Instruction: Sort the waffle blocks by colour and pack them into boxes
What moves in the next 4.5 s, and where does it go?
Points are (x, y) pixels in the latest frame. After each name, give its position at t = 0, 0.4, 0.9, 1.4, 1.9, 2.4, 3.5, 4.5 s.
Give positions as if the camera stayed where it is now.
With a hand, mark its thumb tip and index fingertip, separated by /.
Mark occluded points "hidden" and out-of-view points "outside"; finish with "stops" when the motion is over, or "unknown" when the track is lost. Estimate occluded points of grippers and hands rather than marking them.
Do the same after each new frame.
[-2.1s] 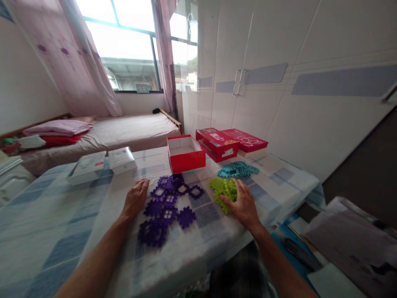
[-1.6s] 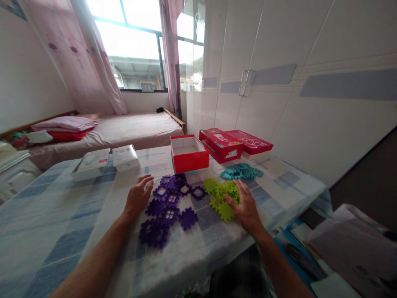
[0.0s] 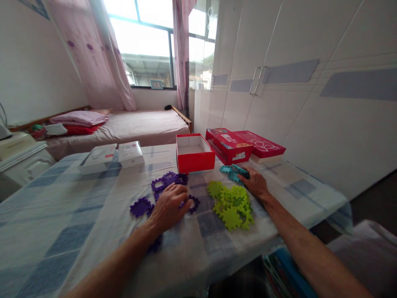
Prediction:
teal waffle blocks: (235, 173) (239, 170) (253, 152) (194, 132) (192, 149) stops
small bunch of teal waffle blocks: hidden hidden (242, 176) (242, 176) (242, 176) (237, 173) (225, 168) (193, 135)
left hand: (191, 199)/(187, 202) (152, 176)/(154, 178) (146, 177)/(148, 179) (146, 178)/(148, 179) (147, 178)/(149, 180) (148, 179)/(148, 181) (149, 180)/(150, 181) (150, 182)/(151, 182)
right hand: (238, 174)/(240, 170) (243, 171)/(244, 167) (250, 149)/(253, 148) (194, 128)/(196, 128) (241, 158)/(242, 154) (242, 178)/(249, 173) (223, 168)/(232, 166) (191, 131)/(200, 127)

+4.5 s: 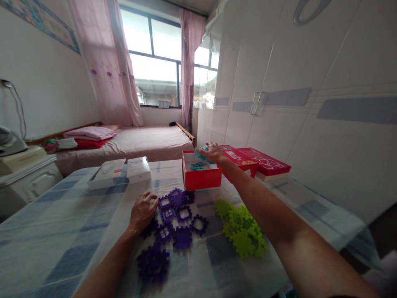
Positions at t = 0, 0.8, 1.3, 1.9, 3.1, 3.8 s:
red open shoebox: (201, 171) (203, 160) (302, 181) (324, 209) (320, 204) (324, 200)
right hand: (199, 149)/(207, 145) (208, 169)/(214, 165) (335, 217)/(346, 213) (366, 237)/(374, 239) (368, 228)/(368, 224) (295, 196)/(292, 184)

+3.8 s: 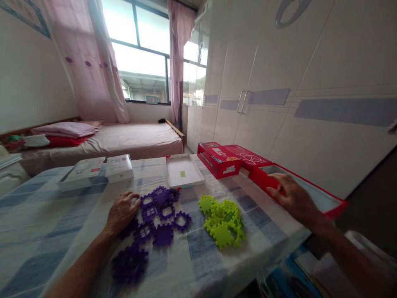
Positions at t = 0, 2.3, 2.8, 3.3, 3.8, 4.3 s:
red open shoebox: (295, 190) (294, 203) stops
white shoebox lid with teal and red print: (184, 171) (301, 183) (299, 185) stops
left hand: (139, 199)/(140, 197) (139, 199)/(140, 198) (139, 199)/(140, 198) (140, 195)/(142, 195) (127, 170)/(118, 166) (135, 167)/(121, 163)
right hand: (270, 188)/(269, 178) (335, 199)/(337, 211) unknown

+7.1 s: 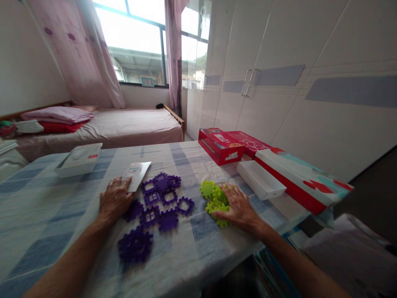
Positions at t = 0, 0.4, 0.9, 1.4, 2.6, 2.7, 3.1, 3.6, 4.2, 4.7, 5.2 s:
lime green waffle blocks: (216, 201) (216, 197) (213, 195) (217, 192) (210, 195) (210, 195) (210, 195) (210, 195) (211, 195) (219, 192) (205, 196)
right hand: (213, 213)/(219, 186) (215, 199)/(219, 185) (215, 199)/(217, 184) (220, 188)/(221, 179) (255, 169)/(253, 165) (246, 171)/(243, 165) (258, 170)/(255, 169) (250, 168)/(248, 168) (216, 207)/(221, 188) (230, 192)/(229, 189) (263, 172)/(264, 169)

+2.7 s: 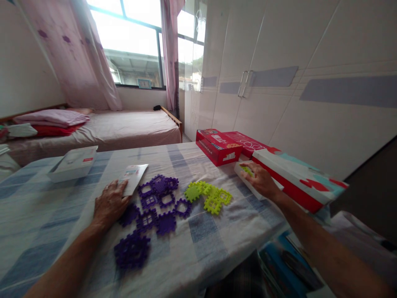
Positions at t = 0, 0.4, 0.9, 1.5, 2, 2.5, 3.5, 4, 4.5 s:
lime green waffle blocks: (208, 196) (208, 196) (208, 196) (209, 197) (217, 193) (203, 198) (197, 194) (194, 192) (254, 167)
right hand: (244, 172)/(240, 166) (255, 170)/(252, 169) (248, 168)/(246, 169) (214, 209)/(219, 189) (228, 193)/(227, 190) (260, 173)/(262, 169) (199, 187)/(201, 186) (193, 197)/(194, 184) (249, 162)/(254, 159)

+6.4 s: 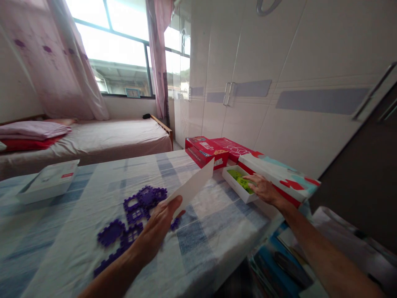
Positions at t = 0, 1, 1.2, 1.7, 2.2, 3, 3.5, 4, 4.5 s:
small flat white lid: hidden (242, 207) (254, 178) (244, 177) stops
white box with red-labelled lid: (49, 181) (49, 181) (49, 181) (49, 181) (49, 181) (47, 179) (48, 180) (128, 164) (196, 190)
right hand: (251, 184)/(244, 181) (240, 224)/(224, 202) (249, 196)/(254, 175) (243, 186)/(249, 181) unknown

